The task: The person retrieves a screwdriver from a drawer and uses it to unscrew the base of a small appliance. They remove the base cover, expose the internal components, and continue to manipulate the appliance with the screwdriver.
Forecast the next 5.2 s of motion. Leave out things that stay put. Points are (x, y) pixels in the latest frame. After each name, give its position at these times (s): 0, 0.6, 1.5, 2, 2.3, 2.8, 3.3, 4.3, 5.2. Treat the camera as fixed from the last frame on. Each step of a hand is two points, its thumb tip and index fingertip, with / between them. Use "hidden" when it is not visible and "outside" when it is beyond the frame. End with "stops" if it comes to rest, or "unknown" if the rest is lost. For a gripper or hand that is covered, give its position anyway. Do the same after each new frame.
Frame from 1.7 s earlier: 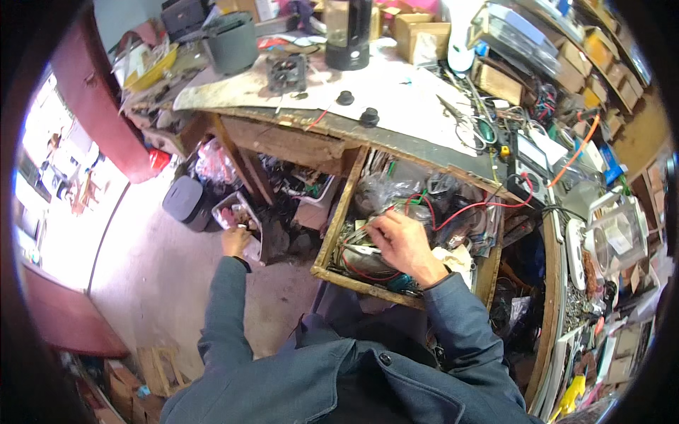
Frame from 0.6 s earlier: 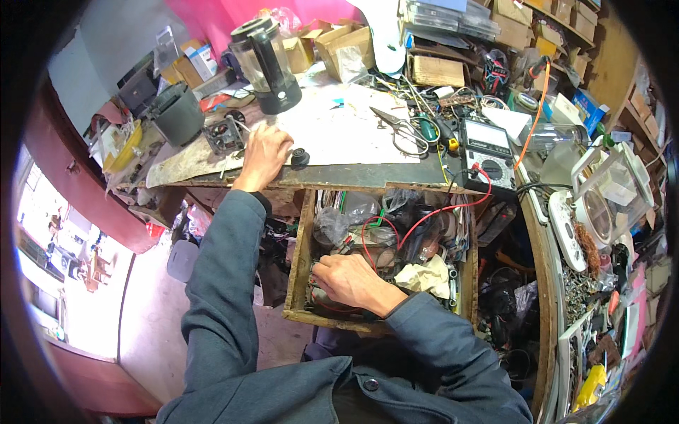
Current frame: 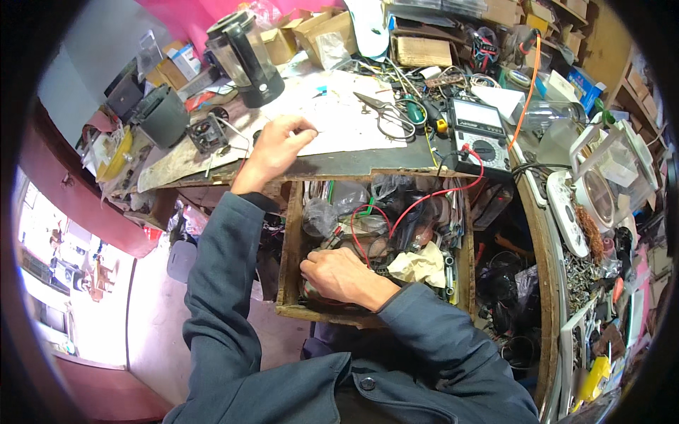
black round drive coupling: (284, 150) (284, 150) (284, 150) (287, 145) (259, 124) (257, 118) hidden hidden hidden
black round drive coupling: (263, 137) (263, 137) (263, 137) (263, 137) (263, 137) (263, 137) (254, 120) (296, 312) hidden
left hand: (316, 135)/(315, 133) (388, 139)/(389, 133) (379, 233)/(376, 228) (293, 144)/(283, 134) (244, 122)/(258, 121) (260, 119)/(254, 110) (248, 120)/(250, 115) (279, 298)/(285, 296) (283, 273)/(287, 270)
right hand: (315, 280)/(318, 273) (320, 278)/(322, 272) (337, 278)/(325, 257) (323, 269)/(326, 265) (319, 271)/(324, 267) (317, 275)/(323, 271) (321, 275)/(326, 271) (326, 269)/(330, 264) (328, 274)/(334, 269)

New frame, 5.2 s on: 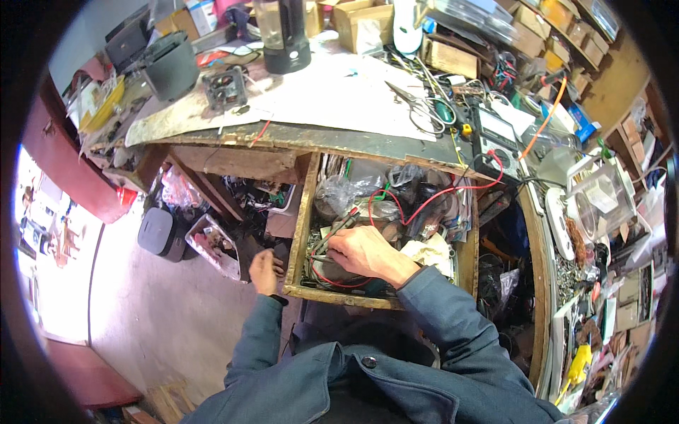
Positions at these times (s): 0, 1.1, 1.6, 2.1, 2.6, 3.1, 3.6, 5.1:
left hand: (270, 253)/(273, 251) (253, 242)/(245, 232) (260, 247)/(257, 239) (312, 263)/(310, 263) (298, 261)/(296, 262) (291, 263)/(292, 269) (290, 265)/(291, 269) (297, 270)/(298, 273)
right hand: (334, 256)/(340, 250) (272, 239)/(278, 234) (274, 245)/(281, 233) (292, 247)/(297, 239) (307, 248)/(306, 241) (300, 253)/(303, 248) (305, 256)/(306, 250) (328, 254)/(321, 249)

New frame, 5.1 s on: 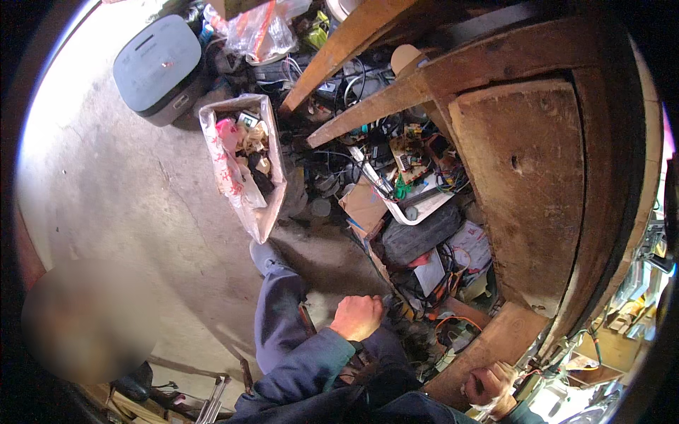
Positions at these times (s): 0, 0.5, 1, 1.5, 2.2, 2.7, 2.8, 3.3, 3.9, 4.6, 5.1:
electric motor with wires: (640, 244) (640, 244) (640, 244) (640, 244) (640, 244) (640, 244) (640, 244) (640, 244) (640, 244) (640, 244) (629, 204)
left hand: (378, 310)/(370, 307) (380, 309)/(372, 309) (379, 304)/(371, 306) (379, 303)/(369, 301) (401, 284)/(396, 271) (439, 363)/(433, 349) (452, 378)/(450, 361) (439, 372)/(441, 345) (434, 374)/(434, 347) (561, 363)/(598, 349) (626, 213)/(656, 139)
right hand: (471, 380)/(475, 379) (472, 379)/(476, 379) (471, 378)/(476, 377) (469, 374)/(475, 372) (462, 356)/(467, 348) (463, 356)/(469, 348) (466, 352)/(471, 344) (458, 371)/(462, 361) (444, 361)/(447, 353) (440, 363)/(443, 358) (438, 368)/(443, 362)

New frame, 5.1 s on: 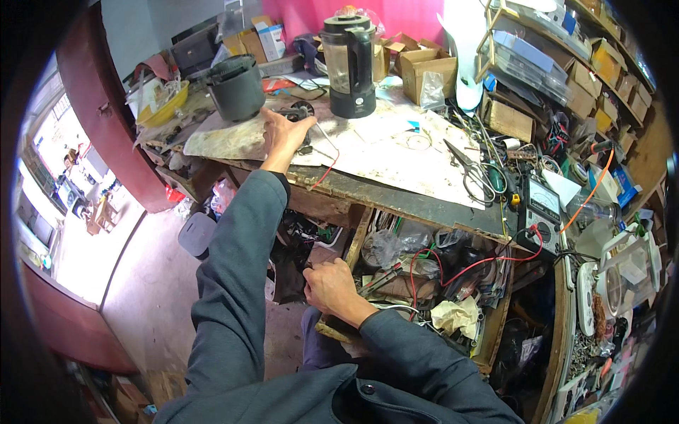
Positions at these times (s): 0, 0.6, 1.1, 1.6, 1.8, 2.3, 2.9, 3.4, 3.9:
electric motor with wires: (298, 123) (264, 116) (260, 273) (302, 243) (303, 224) (313, 225) (325, 226) (339, 240) (315, 215)
left hand: (313, 120)/(259, 111) (266, 106)/(263, 114) (244, 269)/(256, 263) (302, 233)/(310, 239) (310, 215)/(311, 216) (309, 198)/(317, 204) (322, 217)/(325, 225) (338, 231)/(336, 245) (323, 209)/(300, 217)
right hand: (309, 287)/(314, 284) (311, 284)/(317, 281) (317, 279)/(324, 276) (320, 284)/(323, 281) (316, 291)/(321, 287) (315, 301)/(313, 284) (324, 285)/(323, 278) (332, 289)/(327, 281) (337, 295)/(332, 287)

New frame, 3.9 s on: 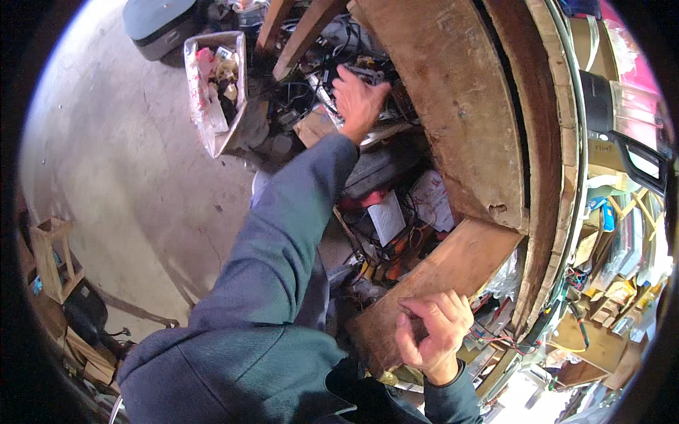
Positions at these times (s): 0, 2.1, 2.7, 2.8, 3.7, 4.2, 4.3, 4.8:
clear blender jar with black base and handle: (626, 122) (626, 122) (633, 118) (633, 124) (647, 269) (589, 98) (564, 80) (557, 66)
left hand: (384, 89)/(340, 69) (616, 243)/(628, 214) (644, 130)/(639, 122) (645, 127)/(639, 120) unknown
right hand: (406, 319)/(407, 306) (367, 281)/(379, 269) (364, 277)/(369, 268) (364, 277)/(368, 268) (371, 273)/(373, 262) (368, 282)/(367, 273) stops

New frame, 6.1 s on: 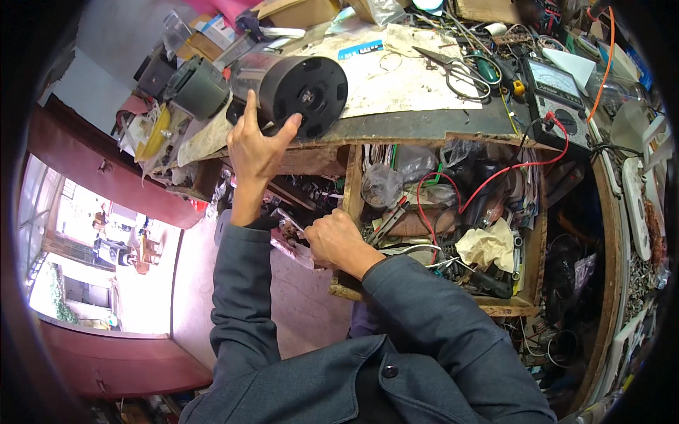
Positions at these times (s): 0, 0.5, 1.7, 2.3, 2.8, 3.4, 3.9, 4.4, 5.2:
right hand: (317, 244)/(321, 242) (316, 244)/(317, 244) (321, 245)/(324, 244) (309, 158)/(308, 129) (312, 136)/(299, 97) (305, 130)/(303, 96) (304, 129)/(304, 99) (454, 123)/(463, 114) (422, 258)/(426, 250)

